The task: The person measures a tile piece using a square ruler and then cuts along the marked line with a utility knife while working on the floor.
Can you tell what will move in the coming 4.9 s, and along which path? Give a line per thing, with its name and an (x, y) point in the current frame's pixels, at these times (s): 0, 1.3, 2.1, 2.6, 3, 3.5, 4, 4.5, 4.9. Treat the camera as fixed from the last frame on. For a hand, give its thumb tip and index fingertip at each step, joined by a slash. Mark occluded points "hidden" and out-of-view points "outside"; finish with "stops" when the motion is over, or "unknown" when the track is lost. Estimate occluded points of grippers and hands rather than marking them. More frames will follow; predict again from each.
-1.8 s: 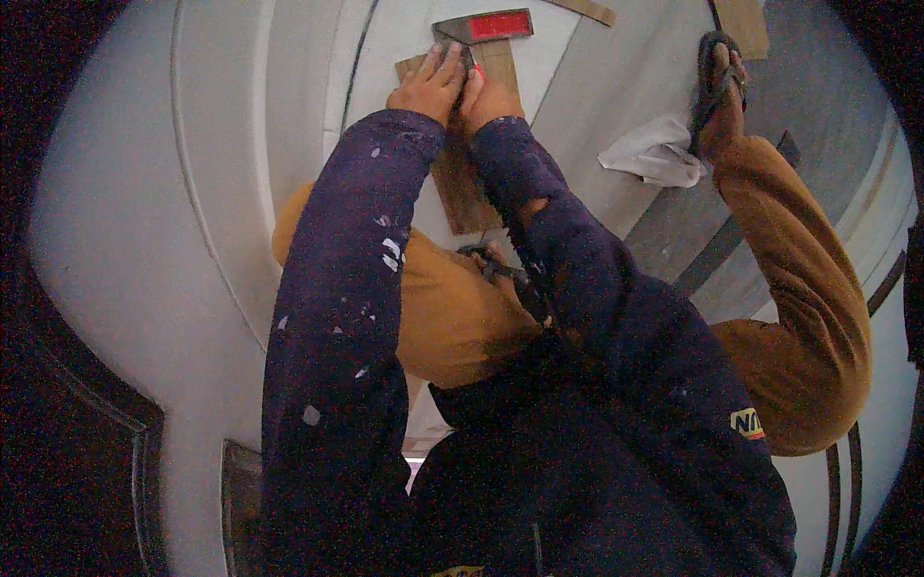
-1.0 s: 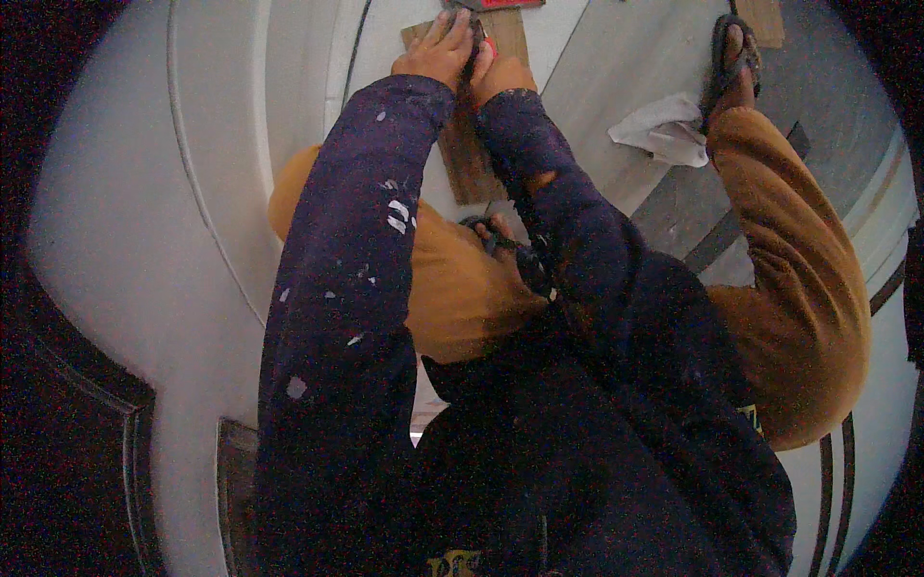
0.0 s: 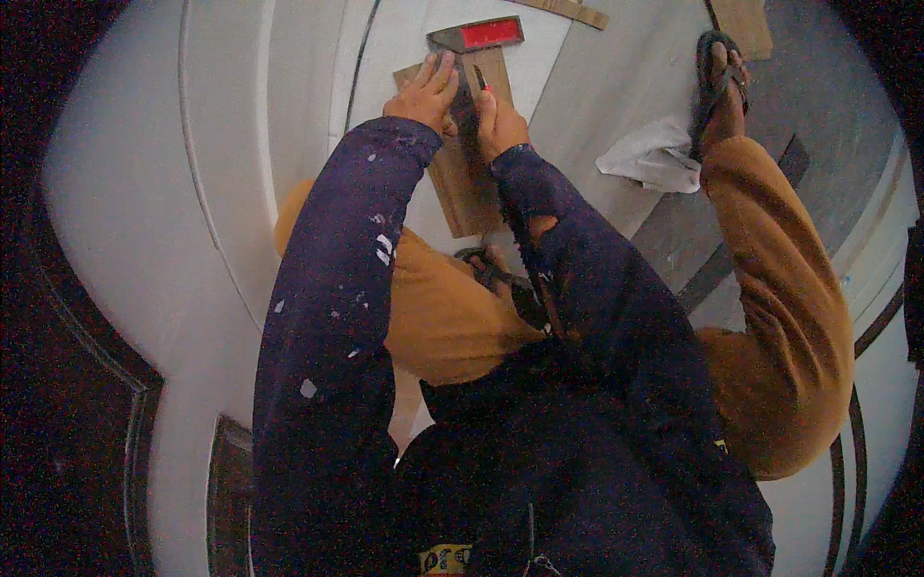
metal try square with red handle: (456, 40) (481, 44) (464, 26) (452, 12) (426, 8) (446, 21) (447, 25) (450, 29) (453, 19)
red utility knife: (485, 88) (495, 92) (475, 72) (478, 65) (438, 47) (456, 63) (457, 74) (460, 83) (473, 57)
left hand: (440, 115)/(456, 72) (460, 99)/(475, 75) (451, 75)/(469, 50) (431, 84)/(450, 44) (406, 78)/(425, 45) (426, 82)/(443, 52) (427, 89)/(448, 51) (432, 80)/(449, 54) (429, 85)/(449, 45)
right hand: (481, 94)/(479, 100) (487, 83)/(493, 111) (470, 59)/(479, 88) (471, 60)/(473, 86) (432, 44)/(439, 72) (443, 53)/(454, 78) (449, 66)/(460, 91) (454, 70)/(462, 84) (465, 51)/(475, 74)

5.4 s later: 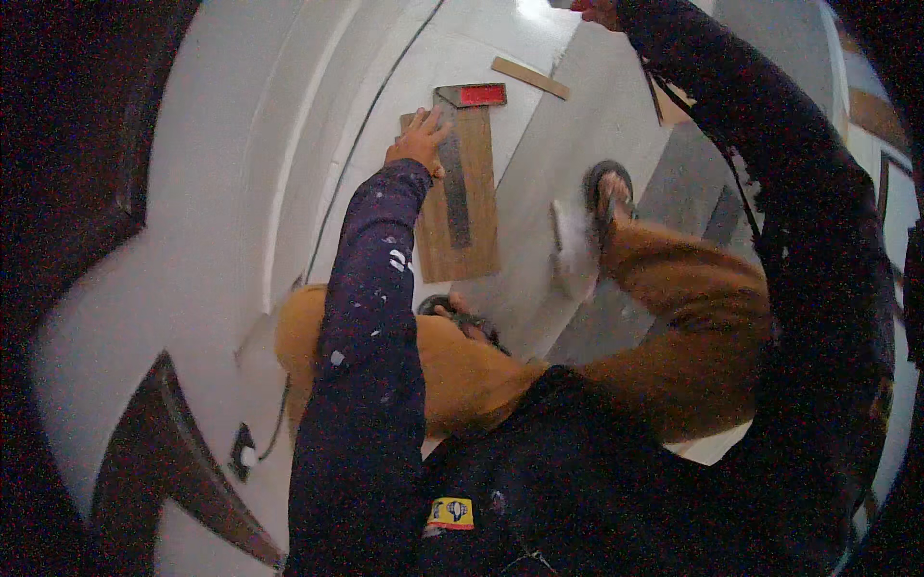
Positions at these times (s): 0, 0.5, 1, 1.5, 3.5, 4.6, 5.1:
wood-grain floor tile piece: (453, 199) (453, 199) (453, 199) (483, 192) (738, 141) (794, 166) (757, 156)
metal try square with red handle: (452, 101) (440, 108) (523, 26) (553, 30) stops
red utility knife: (583, 6) (477, 97) (566, 24) (591, 60) (649, 97) stops
left hand: (428, 174)/(441, 126) (423, 183)/(412, 134) (453, 142)/(425, 104) (436, 158)/(418, 146) (615, 141)/(624, 125) (608, 93)/(601, 62) (582, 79)/(556, 57)
right hand: (570, 22)/(577, 10) (485, 109)/(486, 83) (557, 40)/(561, 20) (591, 69)/(592, 54) (670, 107)/(646, 122) (654, 53)/(620, 61) (624, 35)/(608, 32)

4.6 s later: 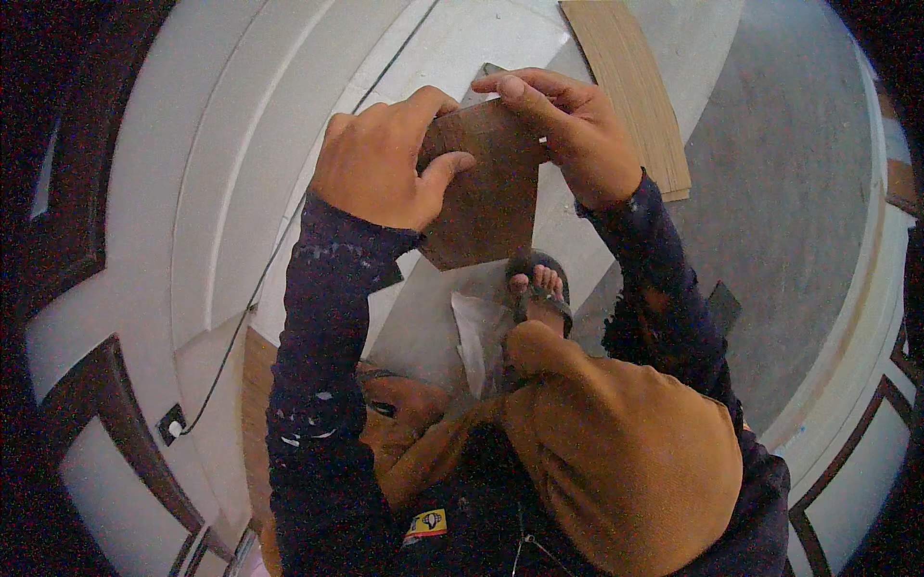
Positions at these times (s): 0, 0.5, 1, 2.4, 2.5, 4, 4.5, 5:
wood-grain floor tile piece: (481, 185) (471, 177) (460, 169) (459, 222) (456, 227) (474, 225) (454, 210) (453, 226)
red utility knife: (553, 153) (553, 153) (579, 163) (522, 218) (516, 217) (513, 208) (490, 182) (485, 208)
left hand: (461, 151)/(446, 111) (438, 137)/(412, 115) (430, 148)/(402, 147) (428, 197)/(419, 201) (429, 173)/(410, 193) (435, 144)/(424, 143) (427, 127)/(418, 126) (421, 128)/(411, 133)
right hand: (509, 82)/(483, 106) (545, 79)/(538, 80) (571, 174)/(579, 157) (518, 207)/(498, 194) (517, 213)/(493, 204) (502, 211)/(499, 201) (473, 196)/(485, 190) (467, 204)/(465, 204)

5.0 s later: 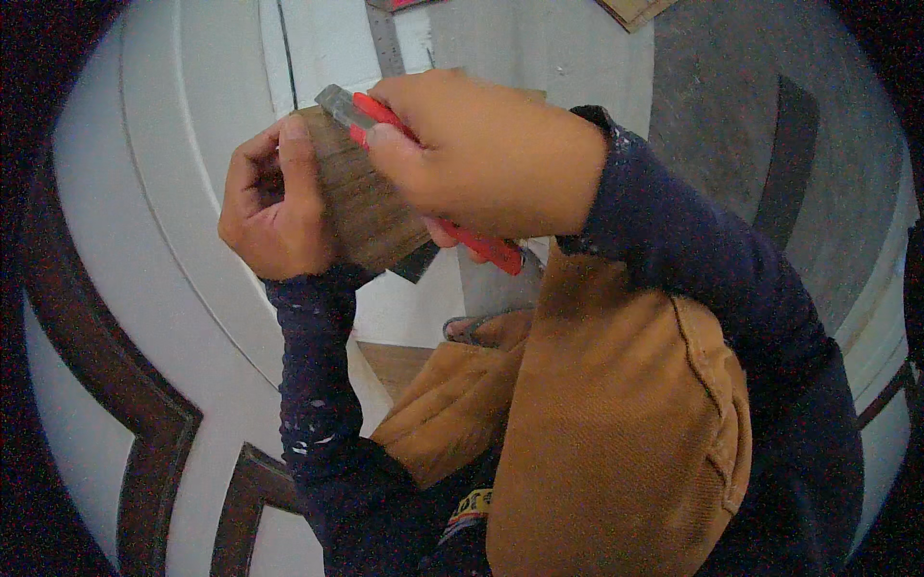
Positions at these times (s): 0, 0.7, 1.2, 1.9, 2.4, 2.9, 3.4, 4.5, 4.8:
wood-grain floor tile piece: (378, 190) (396, 169) (392, 179) (384, 197) (408, 165) (385, 175) (379, 182) (421, 139) (424, 141)
red utility knife: (397, 147) (437, 113) (427, 136) (412, 189) (440, 150) (406, 155) (396, 153) (457, 130) (460, 118)
left hand: (291, 118)/(297, 125) (288, 96)/(319, 110) (291, 101)/(328, 113) (305, 113)/(321, 131) (355, 67)/(349, 83) (333, 85)/(331, 97) (329, 95)/(327, 102) (367, 129)/(369, 118) (368, 126)/(371, 126)
right hand: (376, 156)/(391, 149) (417, 101)/(413, 99) (402, 141)/(398, 133) (415, 205)/(408, 144) (445, 166)/(437, 77) (410, 175)/(415, 98) (391, 173)/(399, 119) (475, 160)/(461, 139) (478, 158)/(469, 124)

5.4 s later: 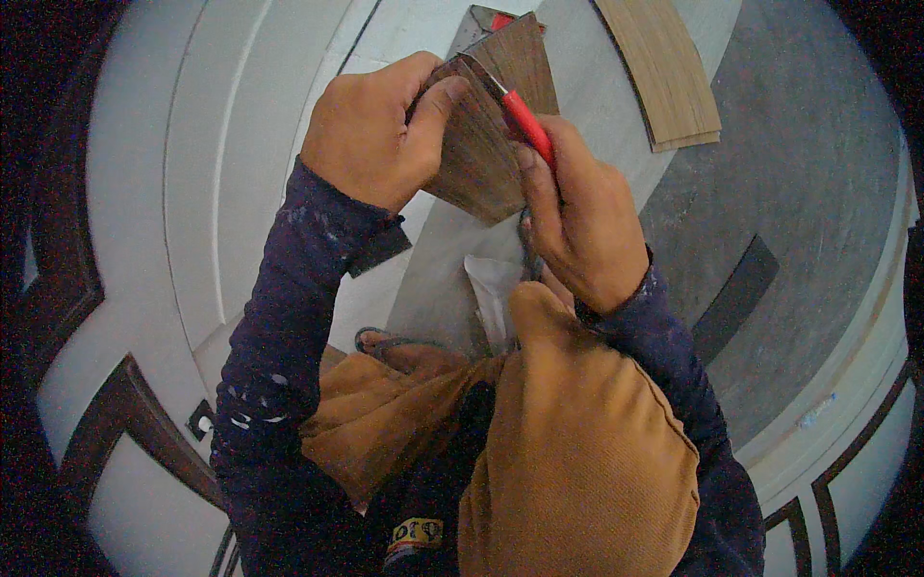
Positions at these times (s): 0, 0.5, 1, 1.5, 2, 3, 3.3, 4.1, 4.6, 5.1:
wood-grain floor tile piece: (484, 123) (474, 113) (537, 133) (548, 103) (532, 99) (468, 107) (473, 100) (525, 80) (519, 74) (474, 68)
red utility knife: (523, 118) (496, 63) (536, 52) (547, 57) (527, 56) (514, 44) (514, 34) (537, 22) (667, 117) (597, 119)
left hand: (459, 84)/(433, 99) (438, 42)/(427, 31) (502, 32)/(481, 27) (507, 30)/(490, 27) (488, 26)/(483, 26) (473, 28)/(471, 24) (477, 25)/(472, 18) (497, 17)/(494, 12) (455, 29)/(453, 21) (497, 105)/(496, 97)
right hand: (529, 154)/(524, 124) (499, 111)/(512, 89) (536, 82)/(547, 80) (544, 82)/(545, 78) (529, 96)/(543, 81) (510, 73)/(530, 68) (513, 65)/(532, 58) (536, 46)/(554, 49) (653, 143)/(668, 114) (597, 155)/(612, 122)

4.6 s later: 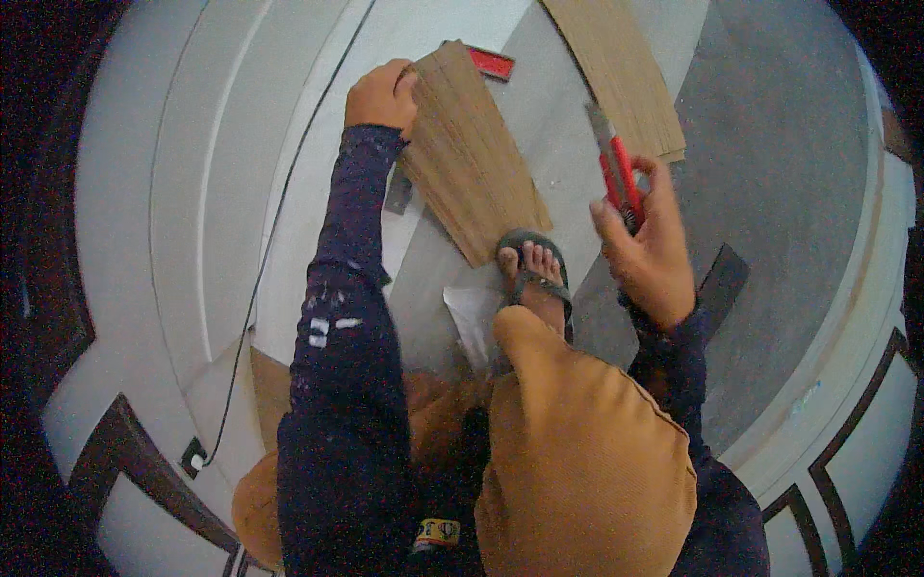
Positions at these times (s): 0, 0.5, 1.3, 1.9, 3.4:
wood-grain floor tile piece: (468, 151) (425, 148) stops
red utility knife: (618, 173) (552, 174) (430, 193) (420, 188) (486, 133)
left hand: (419, 79)/(418, 69) (459, 155)/(459, 144) (405, 199)/(430, 170) (419, 207)/(440, 170) (482, 152)/(501, 144)
right hand: (602, 201)/(619, 168) (550, 210)/(566, 175) (459, 229)/(464, 198) (459, 223)/(456, 192) (502, 165)/(500, 150)

